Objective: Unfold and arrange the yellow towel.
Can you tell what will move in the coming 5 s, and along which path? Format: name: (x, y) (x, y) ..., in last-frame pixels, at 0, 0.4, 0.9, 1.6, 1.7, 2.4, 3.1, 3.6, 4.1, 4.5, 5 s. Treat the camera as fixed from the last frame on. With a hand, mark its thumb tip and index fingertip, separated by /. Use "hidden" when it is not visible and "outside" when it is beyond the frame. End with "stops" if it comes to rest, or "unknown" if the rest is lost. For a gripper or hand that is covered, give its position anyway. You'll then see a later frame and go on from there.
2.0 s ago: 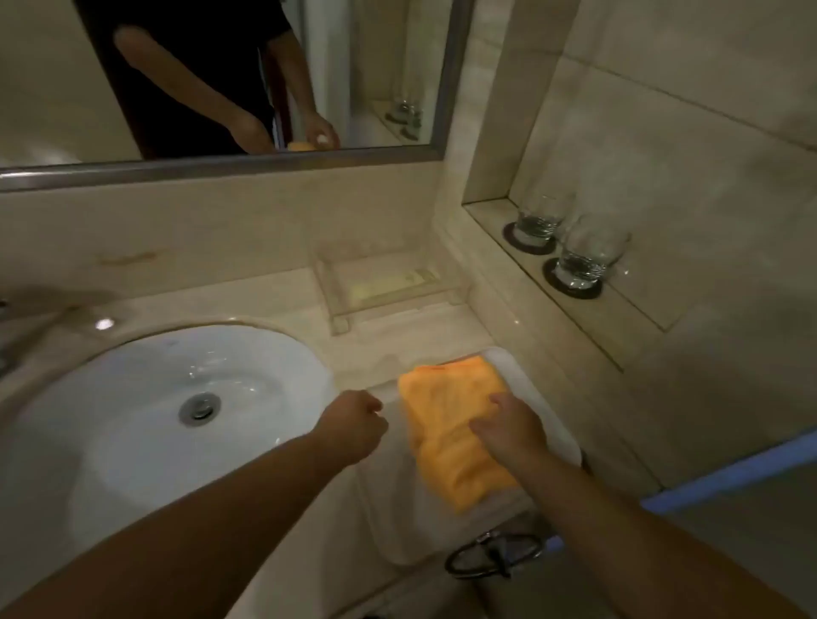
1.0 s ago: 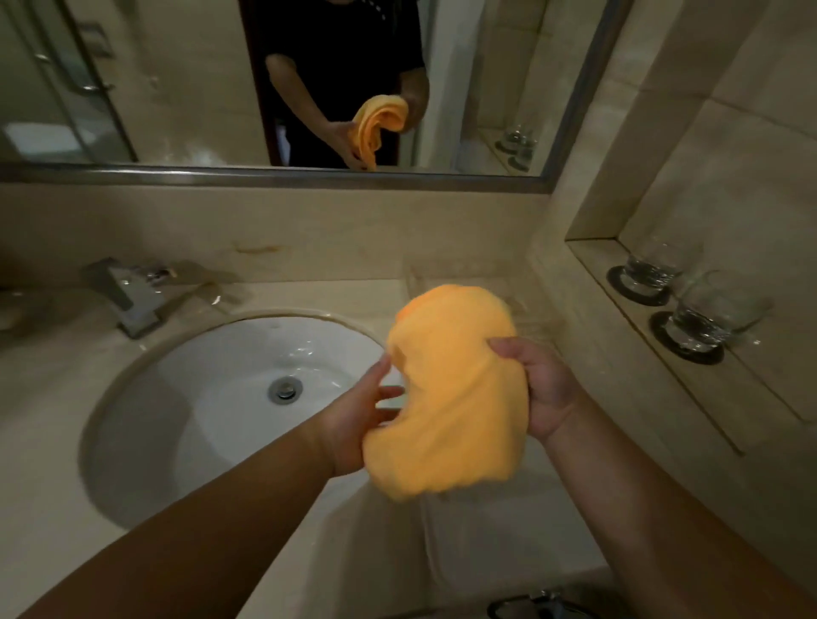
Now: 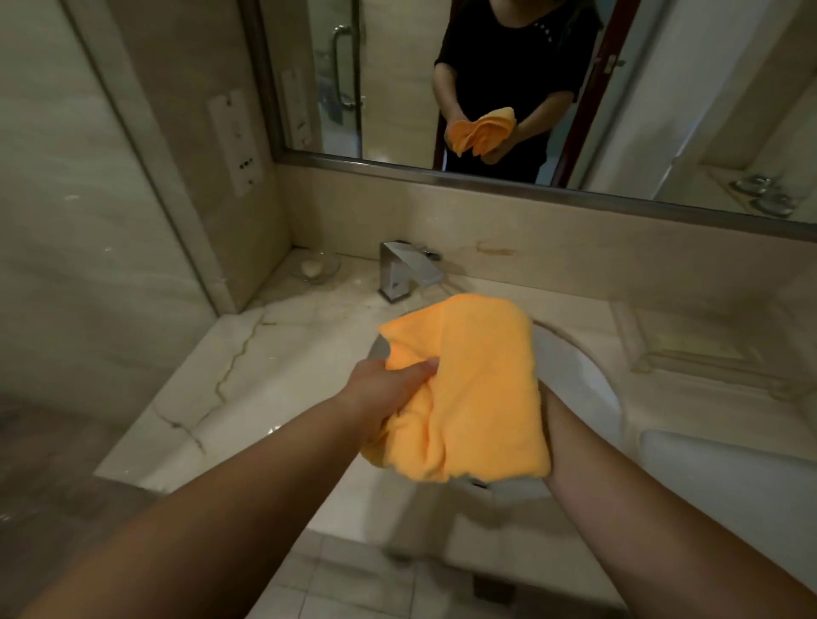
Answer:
yellow-orange towel: (465, 388) (359, 387) (268, 503) (244, 471) (247, 470) (257, 446) (270, 439) (276, 399) (296, 365) (313, 355) (333, 347)
left hand: (442, 355)/(411, 374) (299, 360)/(287, 364) (144, 452)/(125, 469) (215, 467)/(195, 441) (227, 467)/(204, 440) (235, 405)/(208, 384) (219, 403)/(194, 395) (238, 358)/(223, 346) (287, 323)/(268, 311) (314, 312)/(306, 298) (368, 314)/(368, 301)

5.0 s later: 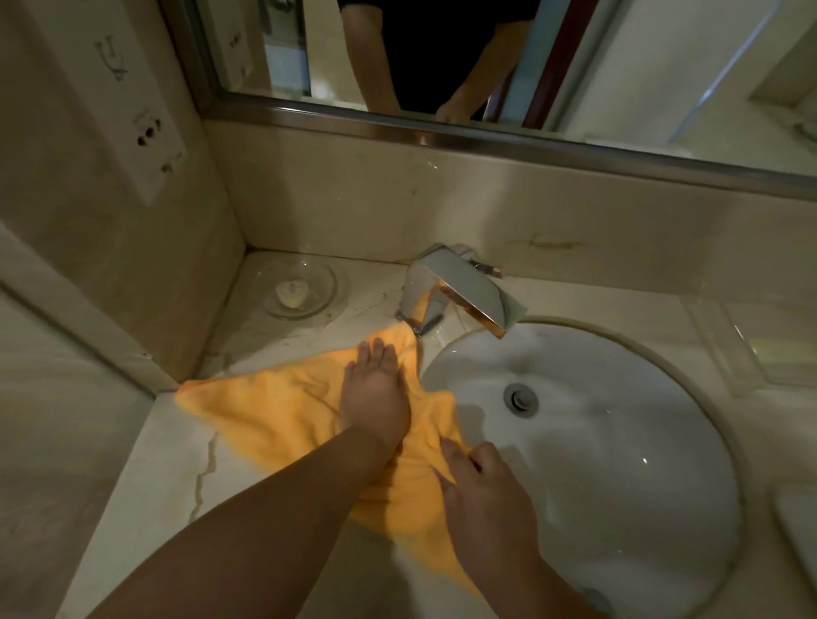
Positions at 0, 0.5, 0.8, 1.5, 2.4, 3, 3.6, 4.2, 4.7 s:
yellow-orange towel: (357, 431) (435, 467) (600, 491) (713, 491) outside outside outside outside (765, 459)
left hand: (396, 364)/(387, 337) (511, 415)/(512, 425) (591, 332)/(581, 347) (617, 237)/(613, 246) (618, 144)/(605, 161) outside (632, 393)/(612, 386) (565, 373)/(577, 383) (515, 282)/(534, 270)
right hand: (443, 480)/(439, 452) (527, 513)/(523, 473) (683, 514)/(706, 443) (790, 498)/(796, 391) outside unknown

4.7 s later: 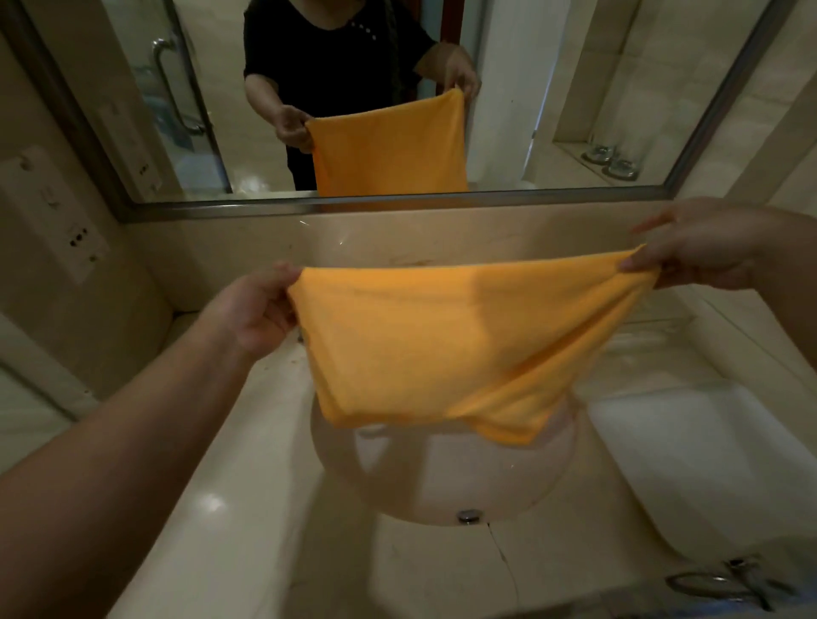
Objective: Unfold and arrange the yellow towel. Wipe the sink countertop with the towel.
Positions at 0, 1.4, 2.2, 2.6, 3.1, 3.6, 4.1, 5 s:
yellow-orange towel: (460, 345) (471, 362) (421, 390) (433, 366) (436, 412) (431, 408) (353, 321) (112, 520)
left hand: (302, 276)/(309, 267) (302, 307)/(335, 312) (402, 365)/(428, 332) (379, 352)/(414, 302) (394, 357)/(420, 339) (431, 377)/(446, 343) (307, 279)/(350, 239) (16, 429)/(101, 437)
right hand: (602, 272)/(606, 240) (566, 288)/(572, 290) (438, 326)/(440, 325) (520, 342)/(508, 332) (419, 364)/(466, 364) (431, 314)/(423, 334) (384, 341)/(396, 251) (87, 479)/(74, 427)

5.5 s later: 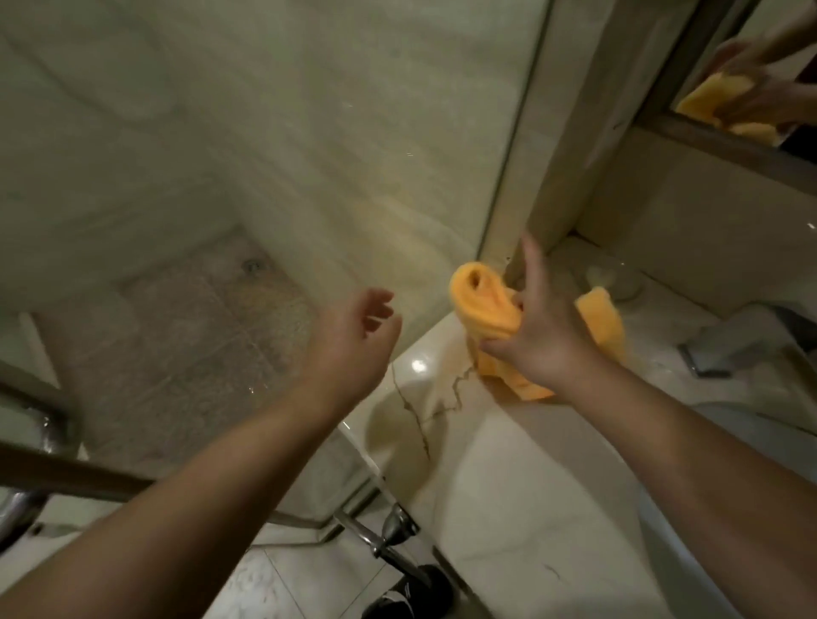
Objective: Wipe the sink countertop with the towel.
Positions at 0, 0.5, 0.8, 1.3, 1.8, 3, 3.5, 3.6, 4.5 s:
yellow-orange towel: (517, 332) (464, 367) (401, 416) (419, 397) (566, 342) (591, 437) (606, 353) (607, 363) outside
left hand: (398, 306)/(393, 284) (348, 395)/(358, 378) (321, 425)/(345, 422) (408, 349)/(380, 317) (502, 307)/(515, 276) (605, 347)/(591, 328) (552, 412)/(554, 374) (565, 423)/(562, 385) outside
right hand: (480, 336)/(515, 245) (398, 367)/(413, 337) (337, 455)/(342, 406) (403, 385)/(406, 375) (507, 366)/(510, 313) (594, 388)/(592, 332) (589, 403)/(584, 368) (584, 413)/(583, 376) outside

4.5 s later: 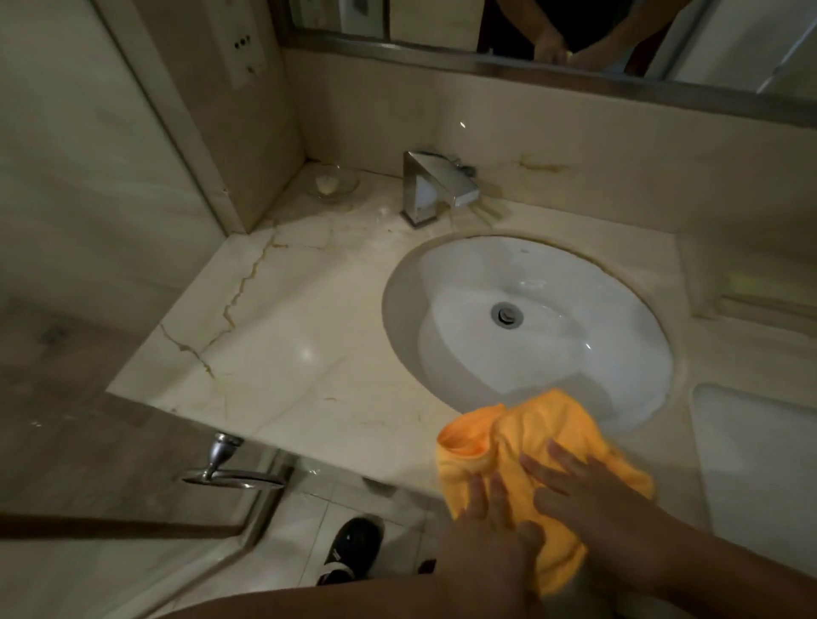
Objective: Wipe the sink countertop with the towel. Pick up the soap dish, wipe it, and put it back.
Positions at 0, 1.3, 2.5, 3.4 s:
yellow-orange towel: (530, 472) (379, 226) (351, 193) (321, 193)
glass soap dish with soap: (332, 184) (335, 183) (277, 220) (239, 174)
left hand: outside/(519, 589) (366, 204)/(327, 162) (299, 233)/(270, 167) (253, 187)/(231, 112)
right hand: (585, 588)/(542, 512) (372, 227)/(382, 226) (317, 173)/(331, 161) (310, 183)/(298, 173)

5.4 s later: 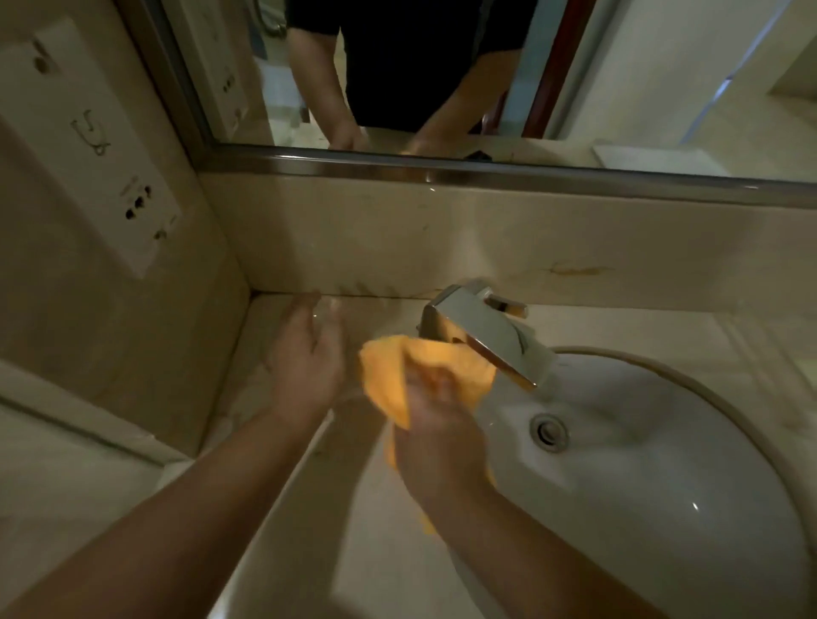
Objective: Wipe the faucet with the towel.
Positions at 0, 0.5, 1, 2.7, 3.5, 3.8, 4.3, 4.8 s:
yellow-orange towel: (421, 383) (469, 395) (587, 374) (546, 335) (484, 250) (438, 266) (450, 276) (461, 281)
left hand: (338, 301)/(332, 301) (503, 401)/(481, 365) (596, 418)/(549, 359) (459, 424)/(468, 397) (413, 258)/(397, 197) (394, 290)/(398, 254) (411, 297)/(420, 270) (429, 287)/(426, 266)
right hand: (409, 408)/(411, 348) (472, 430)/(469, 402) (592, 343)/(578, 343) (502, 363)/(484, 335) (494, 222)/(455, 189) (429, 264)/(407, 237) (475, 269)/(451, 242) (494, 281)/(475, 257)

